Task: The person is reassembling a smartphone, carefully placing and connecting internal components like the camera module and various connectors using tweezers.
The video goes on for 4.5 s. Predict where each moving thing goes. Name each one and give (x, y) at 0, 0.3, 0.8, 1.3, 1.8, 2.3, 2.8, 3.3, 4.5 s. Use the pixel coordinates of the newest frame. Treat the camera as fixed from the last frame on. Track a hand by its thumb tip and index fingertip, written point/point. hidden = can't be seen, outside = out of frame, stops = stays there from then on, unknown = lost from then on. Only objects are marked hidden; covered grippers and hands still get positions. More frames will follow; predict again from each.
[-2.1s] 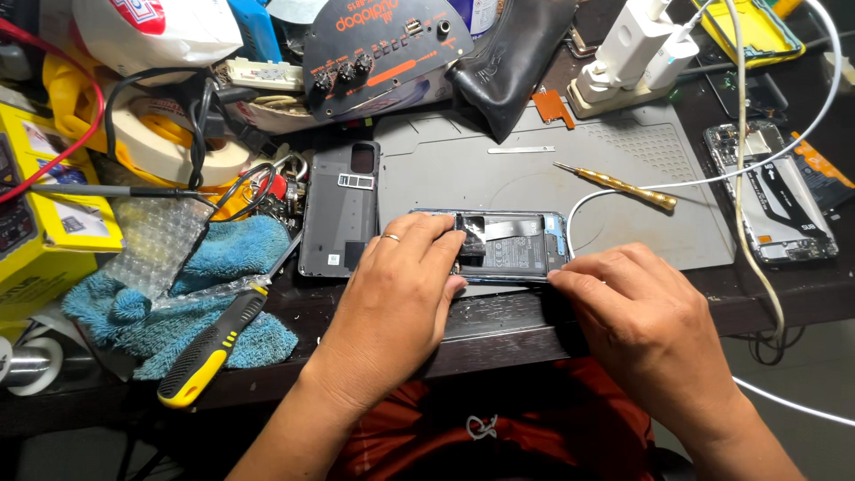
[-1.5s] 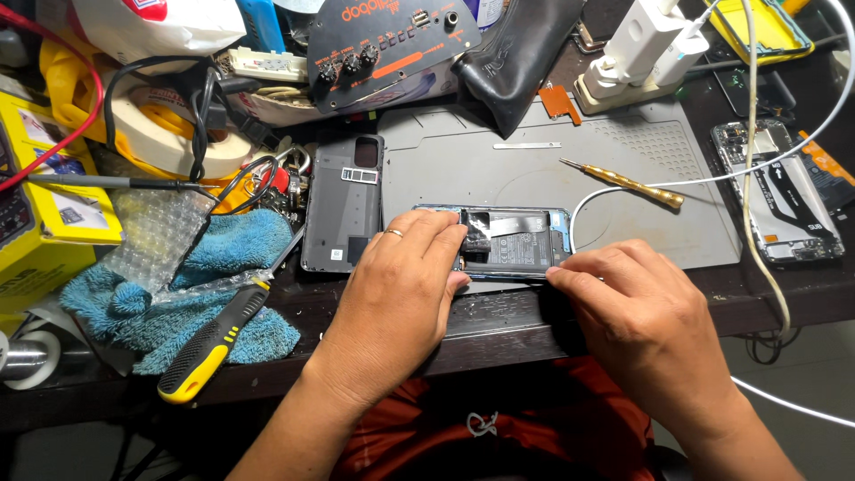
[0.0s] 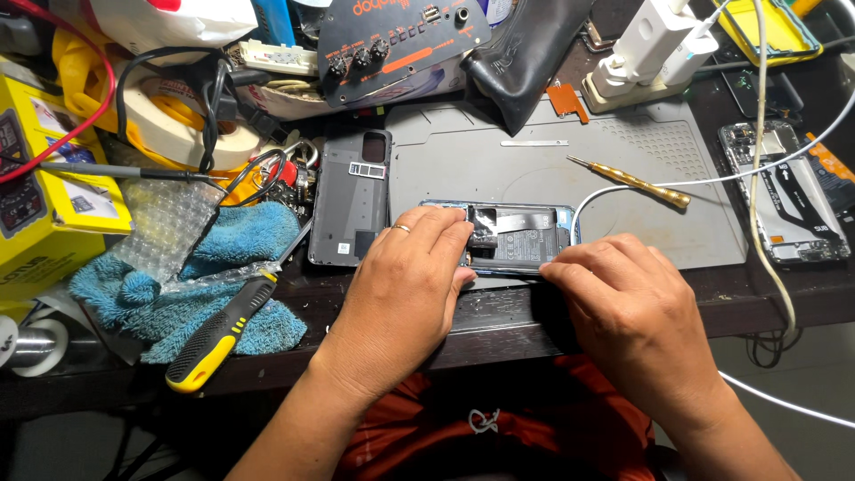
thin metal tweezers: hidden hidden hidden hidden (572, 288) (587, 276) (514, 272) (500, 273) (496, 271)
left hand: (471, 278)/(471, 232) (470, 280)/(470, 232) (471, 279)/(471, 231) (487, 274)/(485, 230) (529, 269)/(530, 291) (449, 159)/(405, 183) (416, 175)/(418, 174) (441, 203)/(437, 207) (425, 198)/(431, 205)
right hand: (559, 271)/(550, 272) (572, 272)/(562, 271) (568, 276)/(559, 278) (569, 270)/(563, 275) (591, 300)/(576, 285) (607, 295)/(588, 273) (547, 285)/(526, 271) (535, 281)/(516, 271) (533, 276)/(511, 270)

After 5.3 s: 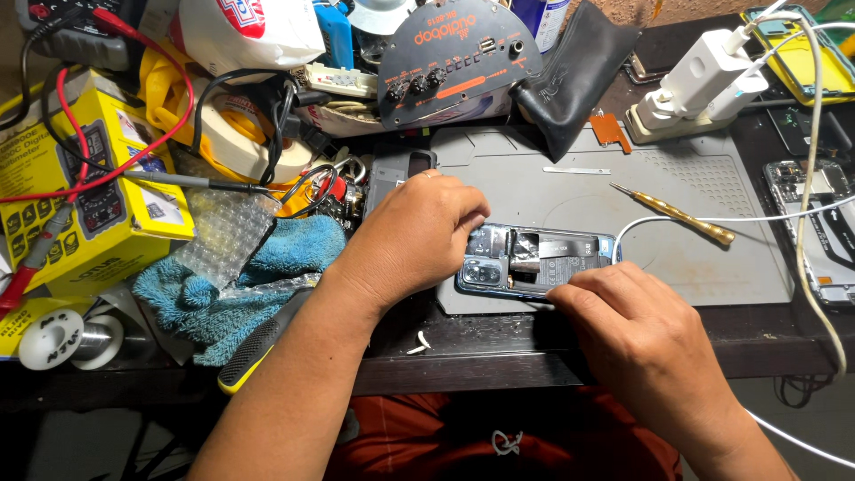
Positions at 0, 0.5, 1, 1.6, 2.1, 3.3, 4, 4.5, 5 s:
blue smartphone with exposed internals: (536, 263) (540, 267) (540, 267) (540, 267) (560, 267) (530, 256) (532, 289) stops
thin metal tweezers: (540, 297) (571, 294) (556, 357) (619, 297) (665, 277) (693, 270) (633, 240) (627, 240) (625, 240)
left hand: (474, 220)/(475, 227) (493, 213)/(498, 211) (548, 349)/(533, 355) (438, 268)/(394, 313) (553, 305)/(563, 246) (557, 205)/(534, 221) (579, 241)/(574, 237) stops
right hand: (577, 298)/(557, 299) (593, 304)/(583, 291) (577, 370)/(561, 355) (631, 315)/(619, 289) (682, 294)/(670, 272) (702, 287)/(692, 258) (640, 259)/(635, 229) (639, 262)/(631, 228) (634, 264)/(631, 229)

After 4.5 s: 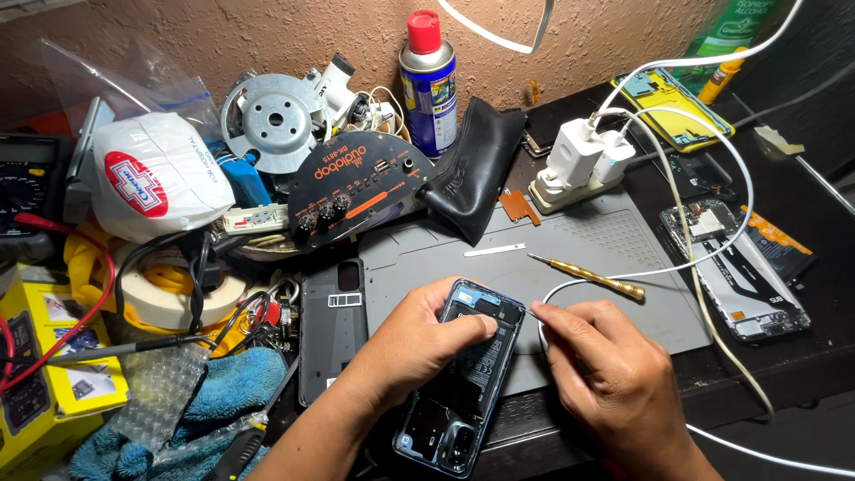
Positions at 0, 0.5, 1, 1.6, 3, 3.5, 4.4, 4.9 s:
blue smartphone with exposed internals: (461, 378) (461, 378) (461, 378) (461, 377) (461, 377) (463, 376) (462, 397) (464, 399)
thin metal tweezers: (536, 315) (534, 315) (535, 314) (540, 318) (534, 315) (530, 311) (516, 318) (522, 320)
left hand: (493, 324)/(490, 320) (492, 325)/(489, 323) (491, 325)/(492, 322) (492, 324)/(493, 322) (493, 325)/(493, 323) (489, 324)/(481, 313) (500, 324)/(502, 297) (498, 317)/(502, 319)
right hand: (553, 334)/(534, 306) (550, 336)/(536, 306) (551, 333)/(537, 308) (556, 332)/(540, 310) (547, 330)/(532, 309) (548, 330)/(533, 312) (531, 335)/(522, 320) (537, 331)/(526, 320)

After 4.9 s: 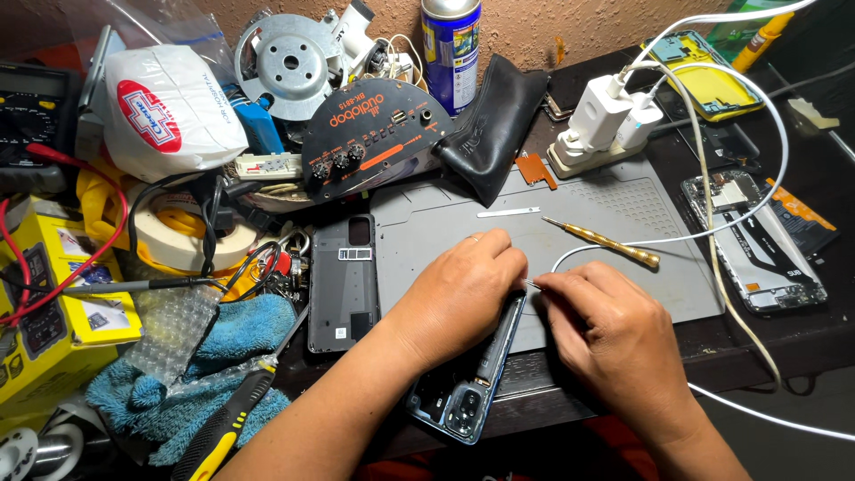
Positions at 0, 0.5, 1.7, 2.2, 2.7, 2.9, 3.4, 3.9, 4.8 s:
thin metal tweezers: (534, 285) (539, 289) (524, 287) (523, 285) (520, 286) stops
left hand: (509, 282)/(513, 284) (497, 276)/(503, 279) (490, 286)/(472, 286) stops
right hand: (549, 296)/(538, 284) (553, 300)/(543, 287) (534, 300)/(530, 292) (531, 292)/(527, 285) stops

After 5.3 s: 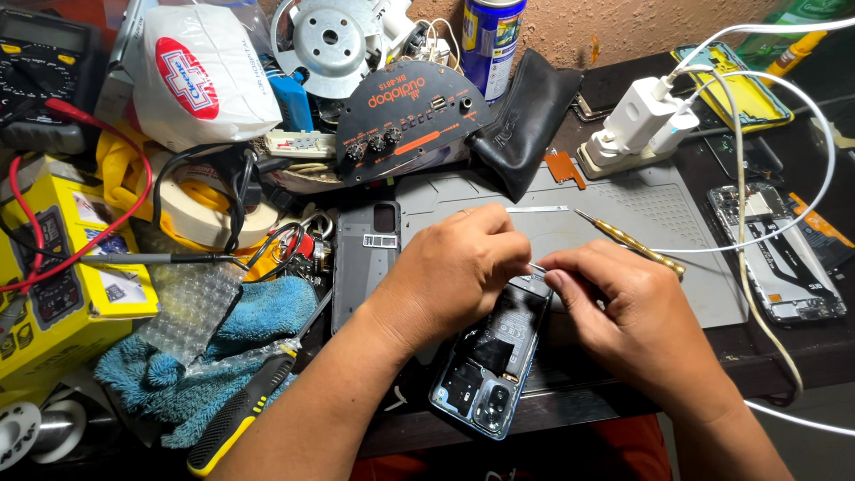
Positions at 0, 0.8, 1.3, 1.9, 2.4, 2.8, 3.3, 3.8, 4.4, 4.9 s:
thin metal tweezers: (541, 269) (534, 273) (532, 273) (527, 272) (529, 269) (523, 267) (512, 269) (509, 265) (504, 263) (514, 251)
left hand: (515, 270)/(516, 272) (495, 254)/(479, 243) (498, 278)/(483, 267) (498, 280)/(483, 267) (480, 262)/(478, 265) (483, 269)/(480, 267) (467, 254)/(472, 258) (485, 285)/(466, 279) (485, 284)/(472, 278) (480, 276)/(472, 275)
right hand: (551, 281)/(540, 274) (544, 284)/(540, 278) (543, 285)/(538, 277) (537, 278)/(537, 277) (542, 277)/(534, 274) (529, 277)/(530, 273) (523, 274)/(520, 274) (521, 274)/(518, 272) (515, 265)/(538, 283) (527, 259)/(524, 253)

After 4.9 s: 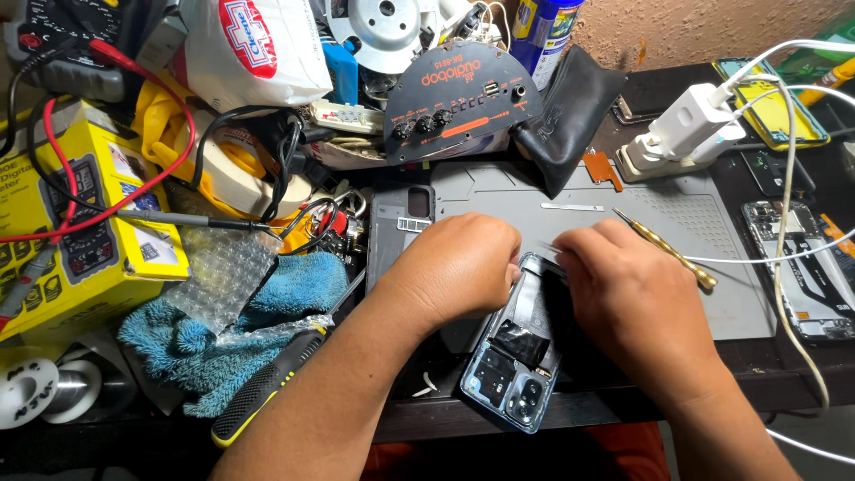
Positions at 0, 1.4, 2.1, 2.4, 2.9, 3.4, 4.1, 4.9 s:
blue smartphone with exposed internals: (514, 342) (538, 336) (547, 341) stops
thin metal tweezers: (552, 249) (546, 326) (545, 331) (548, 337) (557, 327) (552, 334) (549, 337) (546, 340)
left hand: (514, 272)/(504, 270) (556, 425)/(481, 325) (553, 434)/(510, 341) (552, 431)/(509, 342) (561, 433)/(512, 341) (560, 429)/(514, 345) stops
right hand: (565, 258)/(562, 252) (582, 333)/(561, 318) (580, 346)/(558, 325) (583, 351)/(561, 329) (598, 336)/(575, 320) (590, 343)/(567, 326) (586, 347)/(562, 330) (590, 345)/(565, 337)

